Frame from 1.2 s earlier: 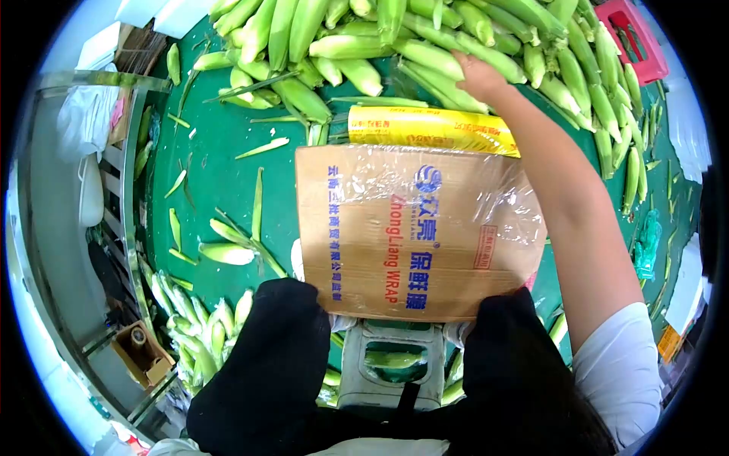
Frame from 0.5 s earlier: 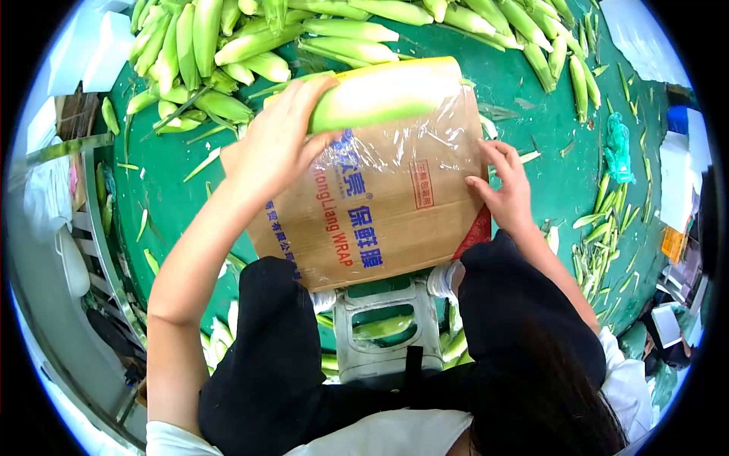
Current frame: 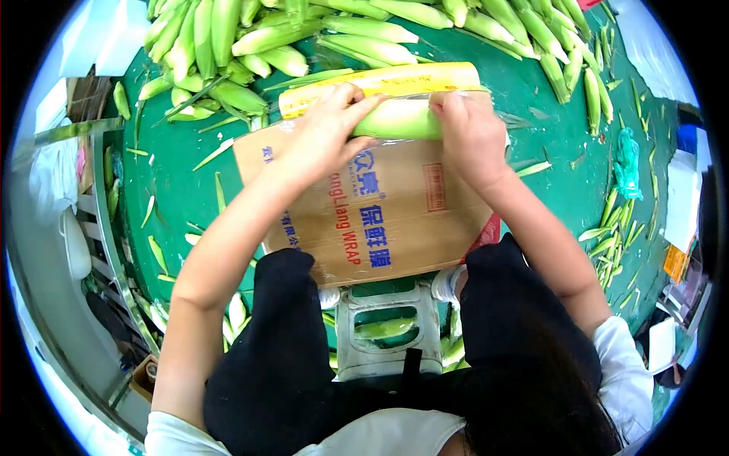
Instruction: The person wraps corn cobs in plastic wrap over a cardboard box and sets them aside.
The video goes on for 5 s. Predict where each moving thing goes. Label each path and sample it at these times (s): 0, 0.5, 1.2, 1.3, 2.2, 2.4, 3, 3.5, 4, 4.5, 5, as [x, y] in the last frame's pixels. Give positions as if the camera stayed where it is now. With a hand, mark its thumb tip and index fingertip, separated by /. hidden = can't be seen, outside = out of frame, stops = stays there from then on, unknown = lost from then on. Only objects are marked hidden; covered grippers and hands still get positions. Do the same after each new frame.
green corn cob: [404, 119] [365, 120] [374, 152] [361, 135] [592, 273] [548, 256] [401, 210] [217, 340] hidden hidden hidden
green corn cob: [370, 49] [370, 49] [370, 49] [370, 49] [370, 49] [370, 49] [370, 49] [369, 47] [370, 85] [407, 118] [367, 116]
yellow plastic wrap roll: [382, 84] [382, 84] [364, 87] [374, 86] stops
left hand: [366, 142]/[384, 94] [308, 169]/[302, 155] [353, 91]/[368, 65] [325, 41]/[331, 15] [423, 191]/[449, 167] [417, 199]/[445, 172] [360, 228]/[365, 194] [218, 357]/[221, 356] [247, 188]/[233, 145] [374, 143]/[404, 98] [356, 162]/[342, 116]
right hand: [438, 115]/[439, 98] [402, 138]/[394, 91] [389, 107]/[395, 66] [366, 138]/[367, 99] [620, 308]/[574, 287] [610, 321]/[590, 316] [426, 250]/[394, 192] [396, 67]/[407, 46] [428, 112]/[435, 59] [500, 166]/[500, 158] [401, 143]/[404, 93]

